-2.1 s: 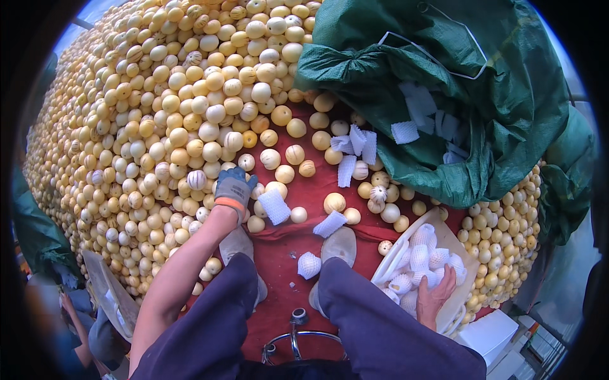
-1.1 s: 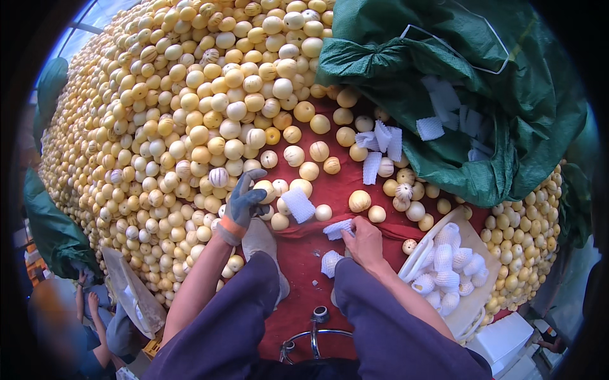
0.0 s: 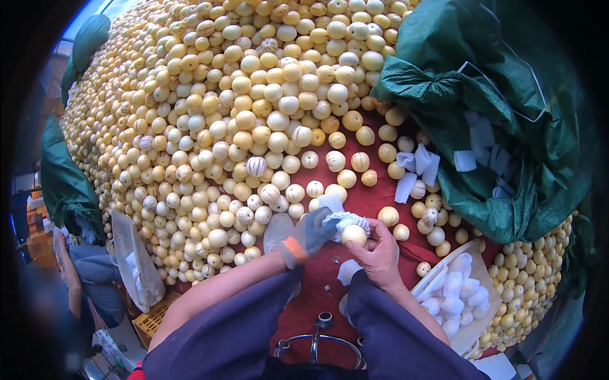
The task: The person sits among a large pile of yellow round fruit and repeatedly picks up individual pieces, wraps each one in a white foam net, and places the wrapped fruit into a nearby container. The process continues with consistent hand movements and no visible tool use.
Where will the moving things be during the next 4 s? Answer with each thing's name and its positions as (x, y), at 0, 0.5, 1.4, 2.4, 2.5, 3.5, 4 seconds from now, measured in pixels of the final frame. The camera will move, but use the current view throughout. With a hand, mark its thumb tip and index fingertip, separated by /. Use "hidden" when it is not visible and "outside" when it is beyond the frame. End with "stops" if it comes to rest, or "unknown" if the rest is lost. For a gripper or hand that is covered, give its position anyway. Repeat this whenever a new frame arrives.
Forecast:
white foam net: (348, 224) (378, 242) (351, 264) (356, 266) (356, 266) (339, 273) (388, 263)
yellow round fruit: (353, 236) (379, 242) (359, 255) (360, 265) (360, 265) (344, 270) (392, 262)
white foam net: (330, 203) (332, 204) (343, 237) (358, 228) (358, 227) (326, 233) (407, 239)
yellow round fruit: (281, 180) (281, 180) (281, 180) hidden hidden (336, 241) (409, 237)
left hand: (340, 229)/(340, 224) (336, 241)/(341, 214) (329, 257)/(335, 251) (291, 194)/(302, 183) (293, 197)/(303, 183) (322, 239)/(331, 222) (327, 276)/(333, 265)
right hand: (352, 241)/(360, 223) (398, 225)/(380, 221) (351, 245)/(354, 238) (360, 241)/(357, 223) (360, 241)/(356, 223) (349, 246)/(329, 221) (402, 247)/(420, 226)

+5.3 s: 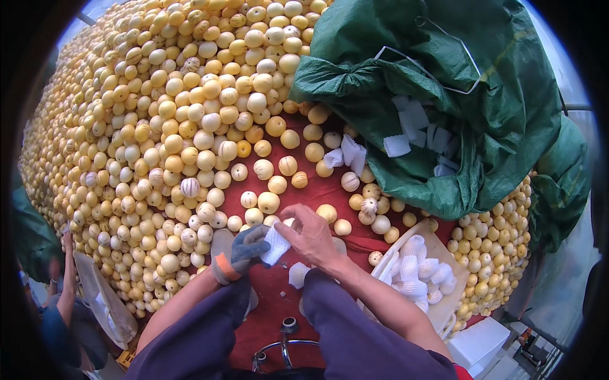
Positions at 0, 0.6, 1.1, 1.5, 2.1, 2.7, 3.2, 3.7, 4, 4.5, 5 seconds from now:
white foam net: (275, 245) (256, 226) (257, 219) (258, 218) (268, 225) (260, 224) (268, 239) (273, 245) (273, 258) (263, 258) (335, 217)
yellow round fruit: hidden hidden (263, 232) (261, 231) (266, 237) (268, 230) (272, 238) (291, 240) (279, 243) (271, 238) (251, 227)
left hand: (267, 249)/(277, 229) (251, 228)/(254, 218) (254, 233)/(260, 213) (258, 235)/(258, 212) (260, 237)/(263, 214) (253, 231)/(254, 225) (267, 235)/(271, 222) (262, 239)/(277, 232) (273, 262)/(284, 222) (272, 257)/(277, 222) (262, 239)/(259, 212)
right hand: (282, 222)/(290, 210) (326, 173)/(331, 157) (260, 244)/(268, 211) (263, 241)/(275, 217) (261, 244)/(264, 228) (267, 234)/(269, 216) (267, 243)/(273, 220) (309, 232)/(282, 229) (291, 231)/(273, 234) (269, 252)/(264, 249) (327, 214)/(330, 203)

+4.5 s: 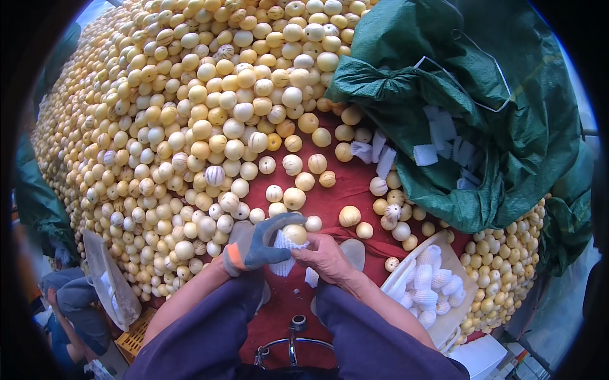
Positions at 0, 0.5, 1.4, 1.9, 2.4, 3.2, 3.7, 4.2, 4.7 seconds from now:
white foam net: (285, 255) (357, 219) (368, 235) (427, 293) (489, 358) outside (296, 367) (282, 364) (307, 377)
yellow round fruit: (295, 235) (274, 221) (256, 218) (141, 312) hidden hidden hidden hidden hidden
yellow round fruit: (381, 206) (374, 207) (362, 208) (440, 261) (527, 329) outside outside outside outside
left hand: (295, 254)/(302, 219) (285, 235)/(284, 208) (274, 226)/(262, 208) (158, 315)/(138, 312) outside outside/(316, 363) (254, 362)/(273, 352) (241, 365)/(249, 343) outside/(285, 379)
right hand: (291, 249)/(285, 245) (351, 215)/(354, 205) (374, 199)/(359, 210) (433, 264)/(410, 269) (517, 358)/(524, 310) (388, 378)/(370, 358) outside outside/(284, 374) (309, 379)/(328, 363)

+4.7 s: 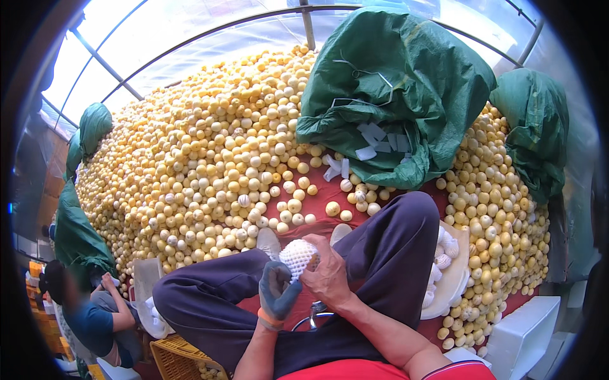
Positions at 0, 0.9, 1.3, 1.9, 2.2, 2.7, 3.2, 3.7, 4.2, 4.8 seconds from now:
left hand: (294, 277)/(287, 271) (259, 270)/(259, 265) (236, 271)/(234, 265) (233, 273)/(229, 264) (257, 272)/(252, 261) (293, 280)/(296, 253) (283, 273)/(281, 248) (288, 272)/(281, 247) (288, 266)/(277, 244) (265, 257)/(248, 236)
right hand: (300, 260)/(306, 236) (448, 257)/(456, 250) outside (279, 287)/(274, 269) (295, 261)/(297, 254) (294, 264)/(307, 233) (301, 255)/(305, 239) (308, 251)/(304, 250) (311, 247)/(308, 245) (331, 232)/(329, 229)

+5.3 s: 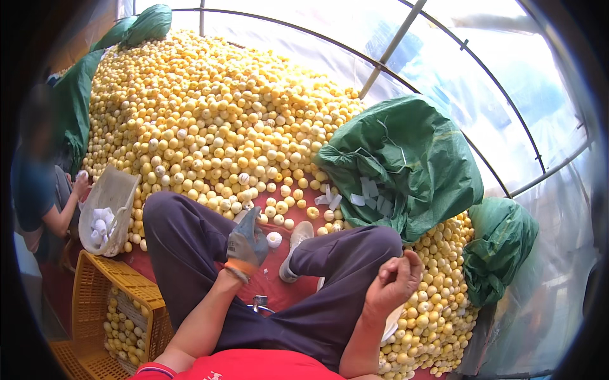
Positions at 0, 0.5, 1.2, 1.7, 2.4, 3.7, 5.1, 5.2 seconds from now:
white foam net: hidden hidden (357, 191) (298, 215) (277, 214) (283, 196) (277, 199) (281, 202)
left hand: (259, 222)/(260, 209) (244, 177)/(261, 159) (288, 197)/(308, 189) (300, 182)/(326, 183) (276, 215)/(276, 203) (284, 198)/(285, 200) (275, 204)/(273, 202) (280, 206)/(279, 202)
right hand: (404, 257)/(407, 250) (365, 239)/(370, 239) (354, 199)/(363, 183) (296, 222)/(303, 202) (282, 202)/(279, 213) (279, 208)/(290, 191) (282, 200)/(285, 198) (283, 204)/(289, 199)

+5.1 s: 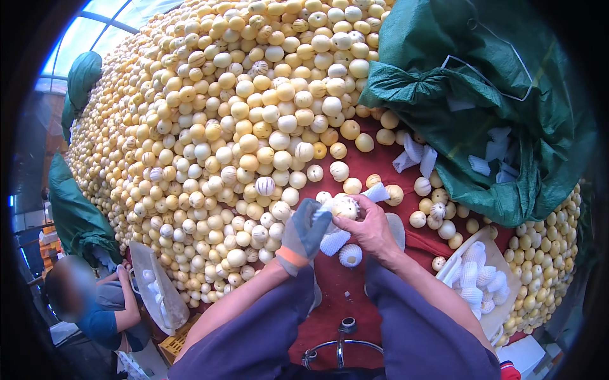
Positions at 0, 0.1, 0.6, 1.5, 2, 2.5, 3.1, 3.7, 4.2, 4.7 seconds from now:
white foam net: (326, 211) (334, 215) (362, 218) (350, 238) (351, 269) (350, 263) (348, 261) (339, 252) (343, 266) (355, 260)
pale yellow round fruit: (344, 208) (345, 208) (364, 218) (351, 238) (352, 267) (351, 261) (349, 259) (340, 250) (343, 264) (354, 258)
white foam net: (334, 241) (334, 241) (335, 237) (337, 231) (331, 260) (326, 244) (322, 234) (317, 209) (317, 234) (340, 236)
yellow round fruit: hidden hidden hidden hidden hidden hidden (234, 192) (329, 222) (330, 240) (341, 236)
left hand: (325, 220)/(323, 212) (334, 229)/(330, 216) (329, 271)/(336, 253) (330, 247)/(332, 246) (253, 217)/(245, 208) (243, 201)/(228, 187) (246, 197)/(235, 181) (324, 239)/(327, 208) (320, 244)/(324, 224) (335, 254)/(339, 250)
right hand: (333, 219)/(339, 200) (338, 217)/(347, 194) (367, 196)/(361, 198) (339, 240)/(342, 222) (336, 258)/(331, 256) (338, 250)/(331, 244) (338, 248)/(326, 231) (324, 229)/(325, 214) (328, 252)/(317, 225) (344, 242)/(336, 214)

